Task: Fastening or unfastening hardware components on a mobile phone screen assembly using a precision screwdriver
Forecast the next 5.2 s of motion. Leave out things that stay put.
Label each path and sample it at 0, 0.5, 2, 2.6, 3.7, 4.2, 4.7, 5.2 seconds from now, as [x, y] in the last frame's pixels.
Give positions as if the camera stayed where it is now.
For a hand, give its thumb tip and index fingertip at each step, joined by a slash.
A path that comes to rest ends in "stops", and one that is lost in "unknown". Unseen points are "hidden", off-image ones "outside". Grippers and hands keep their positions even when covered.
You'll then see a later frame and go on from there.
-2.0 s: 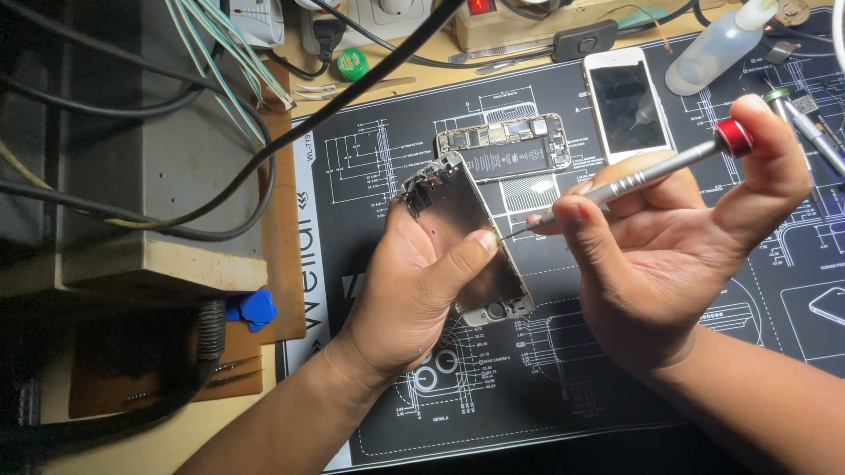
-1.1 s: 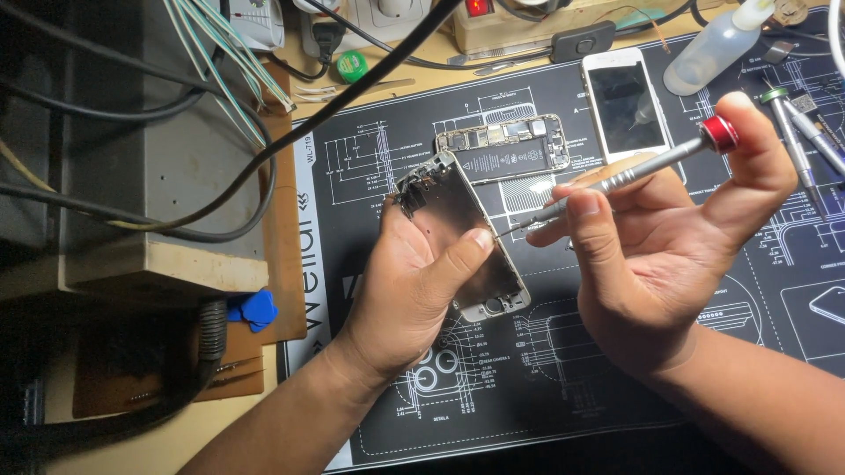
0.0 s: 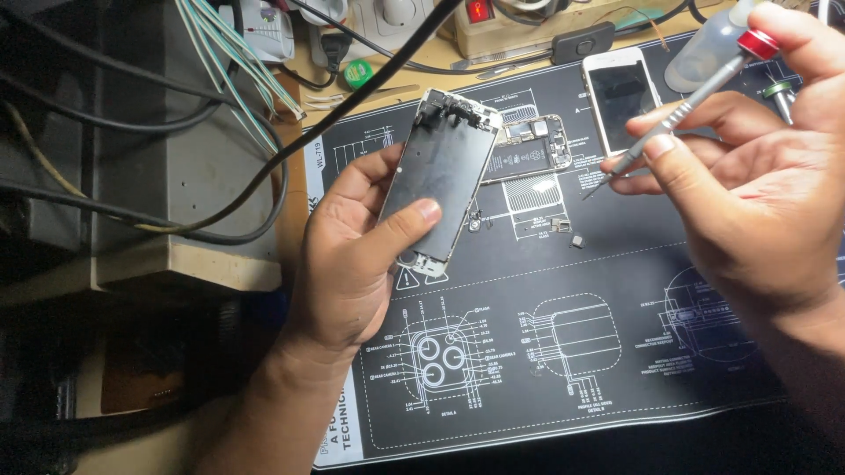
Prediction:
white-framed phone screen assembly: [437, 181] [427, 196] [421, 213] [425, 215] [428, 217] [429, 218] [430, 216] [464, 231]
silver precision screwdriver with red cap: [680, 115] [687, 141] [678, 138] [677, 139] [676, 137] [676, 138] [676, 138] [671, 149]
left hand: [427, 210]/[409, 153] [403, 175]/[400, 169] [426, 186]/[438, 143] [432, 189]/[440, 138] [439, 191]/[446, 140] [441, 194]/[448, 139] [440, 195]/[447, 144] [479, 222]/[463, 187]
right hand: [650, 138]/[749, 24] [664, 146]/[746, 90] [654, 142]/[737, 81] [652, 145]/[734, 81] [652, 144]/[734, 80] [651, 142]/[735, 76] [651, 142]/[735, 76] [650, 152]/[736, 87]

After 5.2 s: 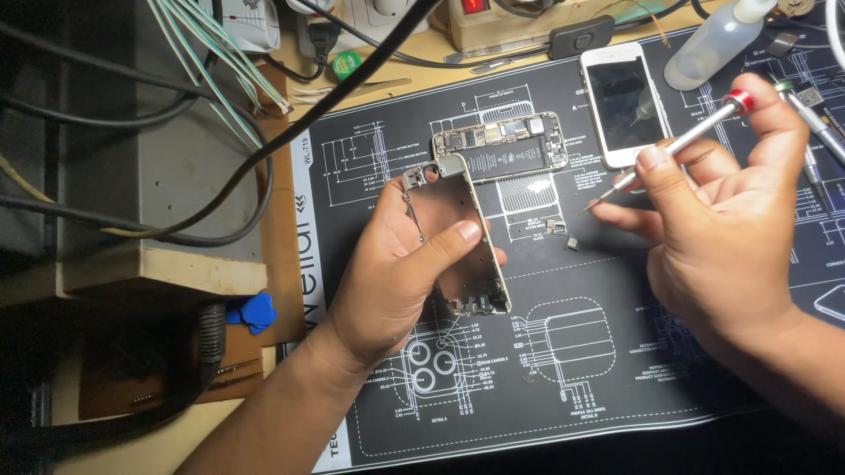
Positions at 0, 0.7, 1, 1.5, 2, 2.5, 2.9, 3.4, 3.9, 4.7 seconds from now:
white-framed phone screen assembly: [456, 236] [467, 271] [469, 269] [470, 269] [465, 263] [459, 258] [459, 259] [459, 258] [463, 260] [427, 204]
silver precision screwdriver with red cap: [669, 152] [641, 160] [633, 160] [622, 156] [614, 163] [597, 159] [593, 153] [591, 149] [593, 146] [669, 147]
left hand: [471, 227]/[455, 190] [484, 228]/[481, 215] [484, 225]/[488, 210] [487, 228]/[483, 207] [474, 219]/[464, 203] [461, 213]/[460, 196] [465, 215]/[461, 196] [464, 216]/[459, 193] [474, 219]/[468, 194] [428, 203]/[422, 157]
right hand: [649, 155]/[738, 88] [621, 149]/[792, 98] [607, 156]/[771, 100] [591, 153]/[751, 97] [588, 178]/[729, 116] [565, 151]/[701, 123] [569, 148]/[691, 115] [582, 158]/[693, 95] [560, 152]/[694, 84] [651, 153]/[734, 104]

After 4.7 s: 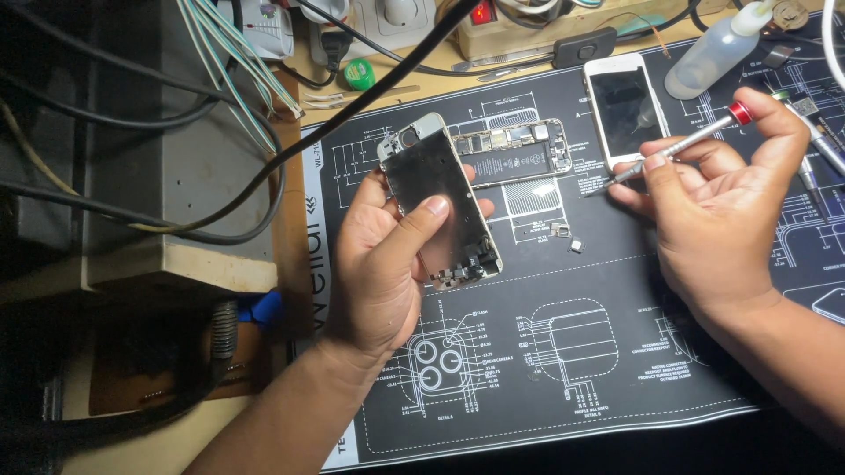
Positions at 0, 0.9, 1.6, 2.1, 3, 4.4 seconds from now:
white-framed phone screen assembly: [438, 203] [423, 186] [428, 190] [456, 207] [470, 216] [467, 216]
silver precision screwdriver with red cap: [671, 152] [670, 151] [670, 151] [697, 154] [664, 187] [657, 182]
left hand: [440, 202]/[433, 159] [431, 190]/[425, 151] [436, 203]/[429, 174] [492, 233]/[442, 187] [506, 246]/[463, 171] [502, 247]/[451, 191]
right hand: [654, 158]/[733, 111] [649, 154]/[732, 95] [651, 156]/[735, 97] [679, 151]/[794, 86] [637, 192]/[776, 114] [617, 186]/[760, 116]

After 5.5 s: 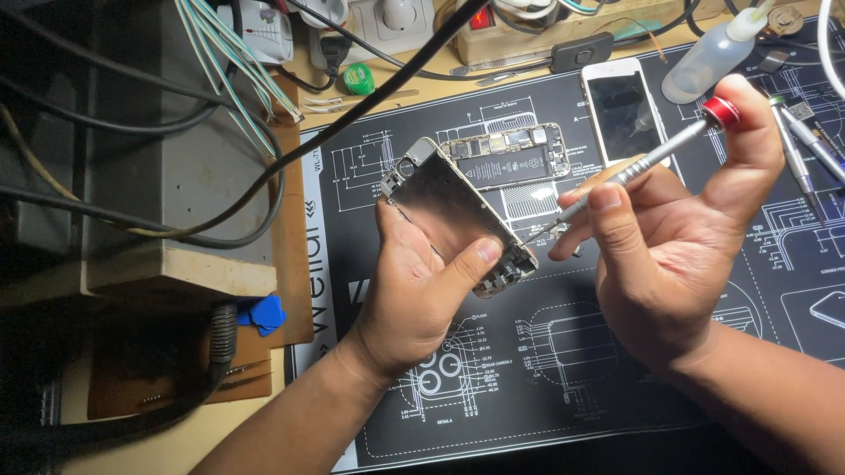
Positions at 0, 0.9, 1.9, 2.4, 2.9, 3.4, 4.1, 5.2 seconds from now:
white-framed phone screen assembly: [459, 218] [496, 207] [517, 291] [512, 289] [520, 297] [537, 290] [541, 289] [546, 289]
silver precision screwdriver with red cap: [634, 173] [655, 186] [605, 226] [604, 224] [604, 221] [616, 215] [627, 219] [644, 248]
left hand: [497, 243]/[439, 218] [489, 236]/[422, 193] [496, 267]/[516, 244] [492, 265]/[478, 229] [490, 257]/[488, 243] [504, 264]/[499, 238] [511, 279]/[502, 270] [506, 288]/[494, 289]
right hand: [601, 184]/[719, 111] [572, 227]/[641, 194] [544, 265]/[603, 253] [538, 259]/[586, 252] [536, 260]/[602, 245] [554, 243]/[616, 237] [545, 262]/[626, 243] [544, 281]/[634, 277]

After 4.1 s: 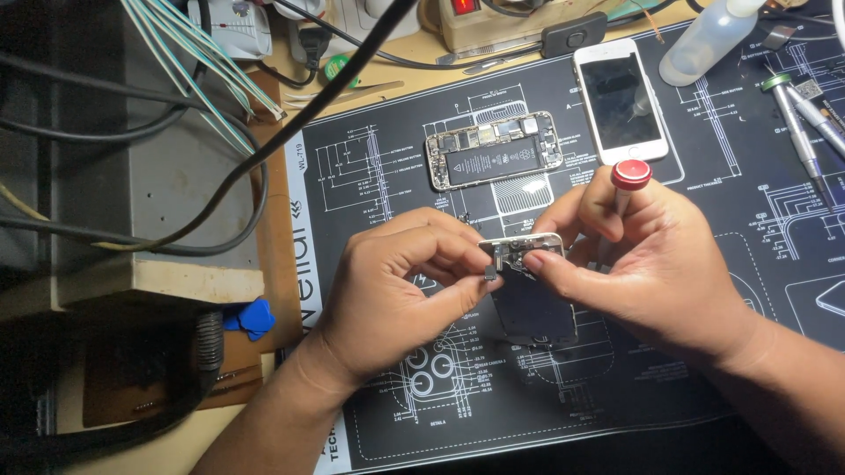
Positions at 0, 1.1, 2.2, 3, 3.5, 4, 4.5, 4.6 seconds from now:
silver precision screwdriver with red cap: [618, 215] [635, 246] [619, 235] [656, 263] [653, 255] [657, 246] stops
left hand: [498, 281]/[487, 272] [492, 291]/[478, 293] [511, 292]/[498, 278] [509, 288]/[498, 286] [522, 287]/[506, 282] [514, 284]/[504, 285] [505, 282]/[501, 274] [499, 285]/[493, 271]
right hand: [534, 261]/[617, 241] [531, 282]/[625, 277] [534, 282]/[624, 270] [541, 287]/[647, 294] [541, 287]/[640, 290] [546, 280]/[643, 286] [538, 283]/[638, 288] [542, 284]/[647, 285]

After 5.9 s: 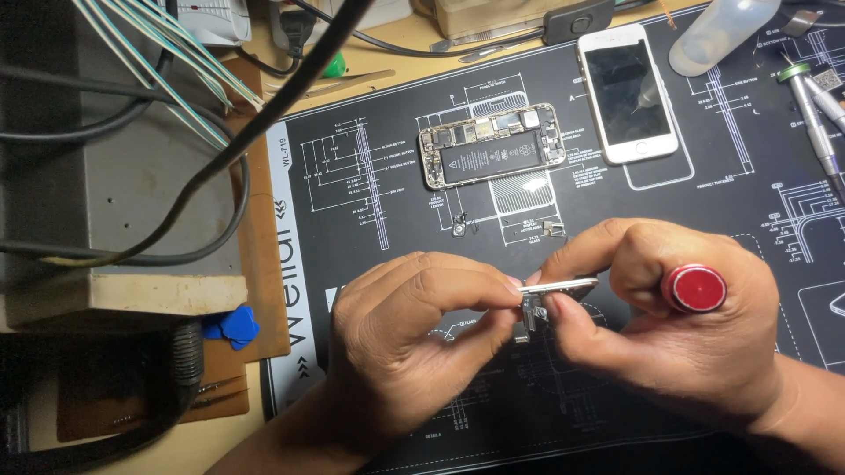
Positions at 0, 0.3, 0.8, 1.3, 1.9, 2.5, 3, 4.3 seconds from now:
white-framed phone screen assembly: [552, 300] [553, 297] [547, 286] [545, 286] [540, 279] [543, 283] [540, 280] [533, 286]
silver precision screwdriver with red cap: [689, 292] [700, 299] [679, 239] [676, 246] [689, 247] [705, 271] [695, 259] [695, 277]
right hand: [542, 303]/[656, 319] [545, 304]/[662, 326] [549, 285]/[666, 284] [548, 286]/[662, 290] [545, 281]/[669, 296] [550, 291]/[674, 317] [549, 284]/[674, 304] [553, 293]/[666, 315]

